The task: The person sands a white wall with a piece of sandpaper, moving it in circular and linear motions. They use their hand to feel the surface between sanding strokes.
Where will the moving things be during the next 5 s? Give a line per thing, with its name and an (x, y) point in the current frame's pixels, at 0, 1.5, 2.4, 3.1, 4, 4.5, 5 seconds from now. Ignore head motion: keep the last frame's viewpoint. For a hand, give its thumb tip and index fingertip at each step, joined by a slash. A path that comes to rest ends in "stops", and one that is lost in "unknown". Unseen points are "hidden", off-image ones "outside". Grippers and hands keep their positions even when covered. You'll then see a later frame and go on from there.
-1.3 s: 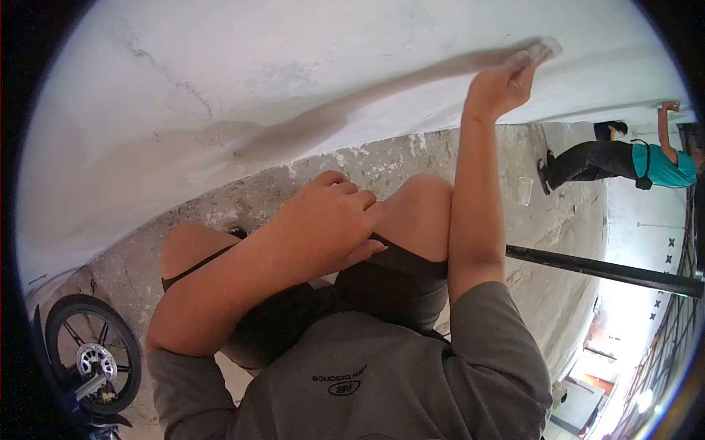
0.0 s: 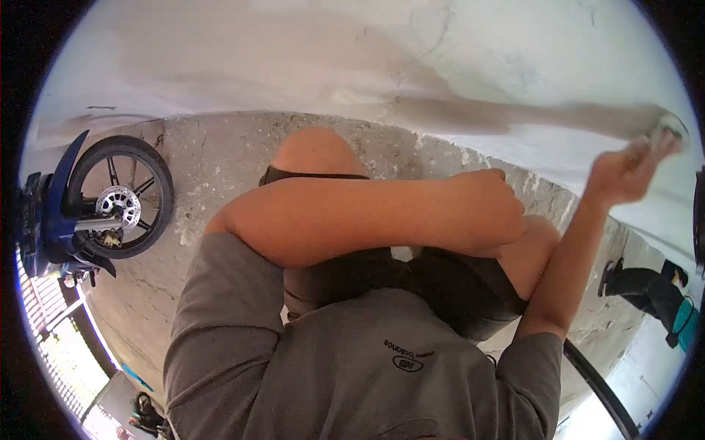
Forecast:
round sandpaper disc: (668, 132) (669, 133) (672, 116) hidden hidden (665, 144) (653, 116)
left hand: (494, 247)/(495, 226) (488, 267)/(501, 234) (481, 264)/(495, 232) (496, 260)/(512, 234) (480, 262)/(491, 232) (474, 270)/(488, 239) (478, 268)/(490, 236)
right hand: (642, 132)/(665, 127) (652, 125)/(663, 111) (632, 106)/(649, 84) unknown

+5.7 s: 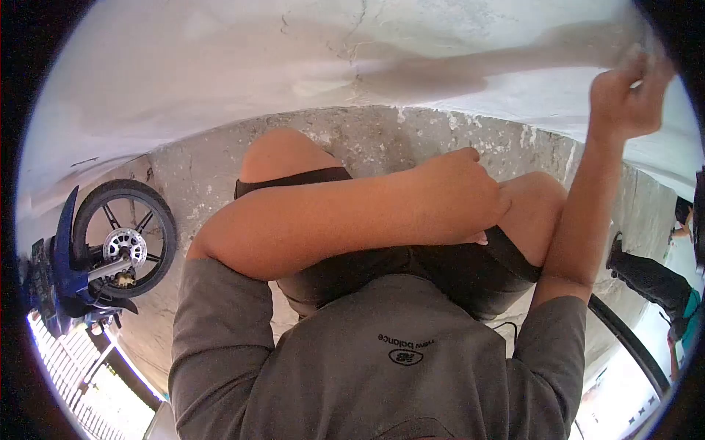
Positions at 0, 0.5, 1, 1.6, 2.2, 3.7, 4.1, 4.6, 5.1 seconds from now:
round sandpaper disc: hidden (628, 26) (640, 63) hidden hidden hidden hidden hidden hidden
left hand: (474, 243)/(486, 202) (471, 244)/(481, 207) (473, 243)/(482, 202) (477, 233)/(482, 190) (484, 222)/(491, 182) (484, 194)/(487, 161) (482, 191)/(483, 161) (483, 198)/(486, 164) (480, 200)/(483, 160)

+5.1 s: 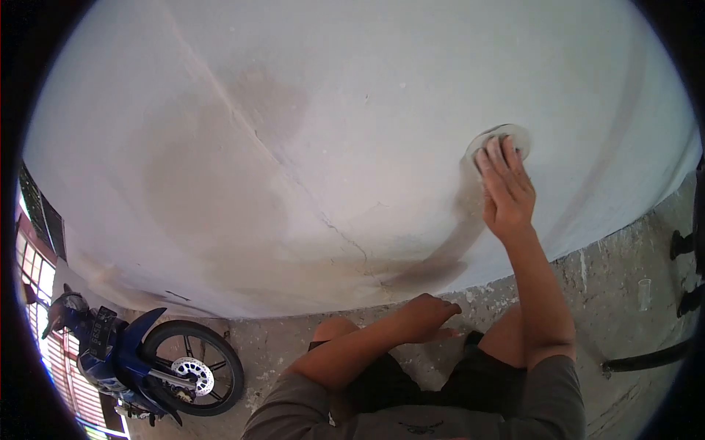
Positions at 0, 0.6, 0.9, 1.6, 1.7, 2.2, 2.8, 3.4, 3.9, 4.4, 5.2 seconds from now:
round sandpaper disc: (499, 148) (514, 144) (524, 140) (538, 131) (493, 152) (519, 132) (473, 158) (491, 142) (469, 155) (501, 137) (469, 164)
right hand: (488, 175)/(482, 150) (511, 167)/(506, 140) (502, 166)/(505, 139) (521, 156)/(521, 126) (487, 176)/(481, 150) (494, 162)/(485, 138) (464, 189)/(450, 167) (483, 170)/(475, 142) (458, 185)/(446, 160) (484, 167)/(477, 139) (457, 194)/(442, 172)

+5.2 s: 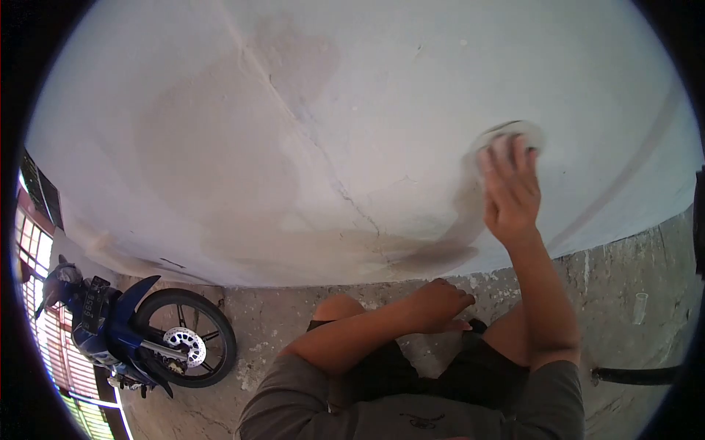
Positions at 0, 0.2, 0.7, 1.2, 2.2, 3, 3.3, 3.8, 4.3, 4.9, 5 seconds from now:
round sandpaper disc: (509, 146) (553, 119) (527, 139) (522, 140) (510, 151) (534, 128) (499, 149) (566, 125) (515, 143) (539, 137) (512, 148)
right hand: (492, 177)/(479, 151) (523, 152)/(516, 122) (507, 168)/(500, 141) (515, 167)/(506, 139) (504, 173)/(496, 146) (524, 156)/(515, 131) (494, 176)/(477, 156) (551, 146)/(559, 118) (494, 182)/(488, 145) (520, 160)/(516, 134) (509, 171)/(508, 145)

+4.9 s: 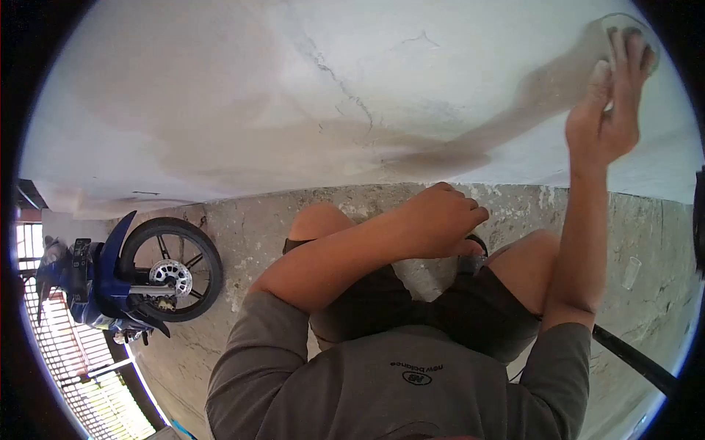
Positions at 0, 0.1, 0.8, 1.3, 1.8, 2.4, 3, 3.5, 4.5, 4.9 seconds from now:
round sandpaper disc: (625, 46) (585, 43) (581, 41) (521, 38) (593, 30) (574, 30) hidden hidden hidden hidden
left hand: (474, 254)/(478, 216) (473, 251)/(477, 215) (478, 254)/(482, 217) (477, 255)/(481, 219) (476, 258)/(482, 220) (472, 258)/(477, 221) (470, 262)/(474, 229) (468, 276)/(471, 246) (458, 272)/(458, 238) (444, 285)/(439, 257)
right hand: (593, 62)/(596, 27) (575, 70)/(581, 36) (549, 69)/(547, 31) (511, 82)/(505, 38) (566, 58)/(566, 20) (554, 51)/(544, 12) (516, 71)/(515, 29) (579, 61)/(567, 27) (558, 61)/(545, 30) (538, 66)/(529, 32)

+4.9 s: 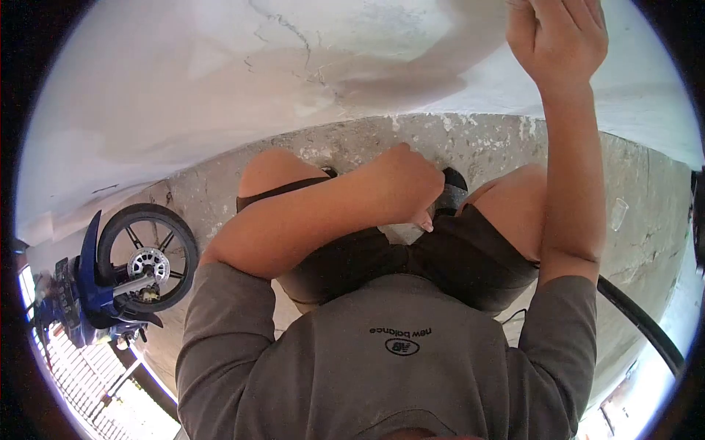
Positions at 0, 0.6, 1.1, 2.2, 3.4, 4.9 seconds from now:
left hand: (421, 228)/(412, 196) (424, 228)/(414, 199) (425, 225)/(416, 193) (429, 221)/(421, 185) (432, 223)/(425, 179) (432, 197)/(424, 147)

